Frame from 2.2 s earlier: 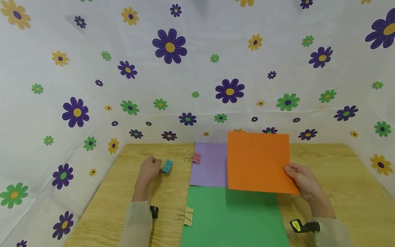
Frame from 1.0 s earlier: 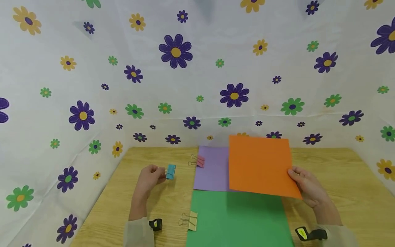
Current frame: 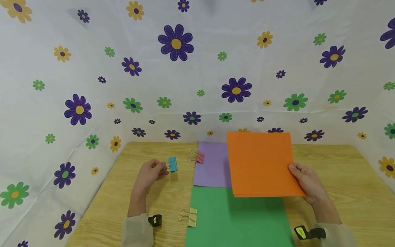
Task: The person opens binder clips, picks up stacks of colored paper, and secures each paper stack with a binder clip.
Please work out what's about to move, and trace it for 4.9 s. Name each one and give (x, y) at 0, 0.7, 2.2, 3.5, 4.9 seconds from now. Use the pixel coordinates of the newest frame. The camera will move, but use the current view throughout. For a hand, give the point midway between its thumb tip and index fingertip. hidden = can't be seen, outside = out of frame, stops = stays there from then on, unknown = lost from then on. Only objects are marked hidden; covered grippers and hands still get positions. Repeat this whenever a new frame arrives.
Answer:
blue binder clip: (172, 164) (172, 164) (173, 157) (191, 161) (208, 166)
orange paper stack: (263, 165) (263, 167) (264, 168) (256, 166) (244, 171)
left hand: (161, 162) (161, 162) (162, 156) (177, 159) (194, 163)
right hand: (275, 163) (275, 165) (276, 164) (270, 163) (260, 164)

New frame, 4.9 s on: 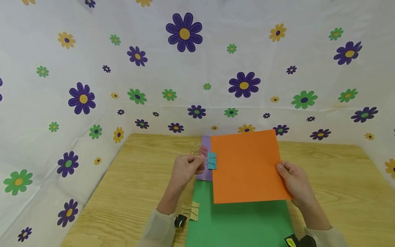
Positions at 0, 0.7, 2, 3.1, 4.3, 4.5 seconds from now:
blue binder clip: (212, 161) (213, 162) (213, 161) (212, 161) (218, 164) (221, 166)
left hand: (197, 158) (199, 158) (196, 157) (195, 157) (201, 160) (204, 163)
right hand: (264, 161) (263, 160) (263, 161) (261, 166) (268, 167) (270, 169)

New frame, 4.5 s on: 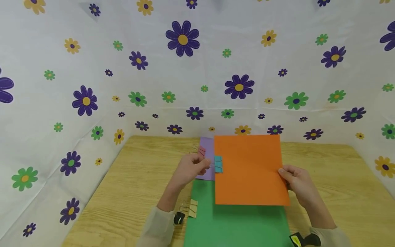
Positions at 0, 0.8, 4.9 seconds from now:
blue binder clip: (218, 164) (238, 173) (297, 183)
orange paper stack: (249, 170) (270, 177) (325, 190)
left hand: (202, 162) (219, 171) (277, 174)
right hand: (266, 167) (285, 174) (343, 181)

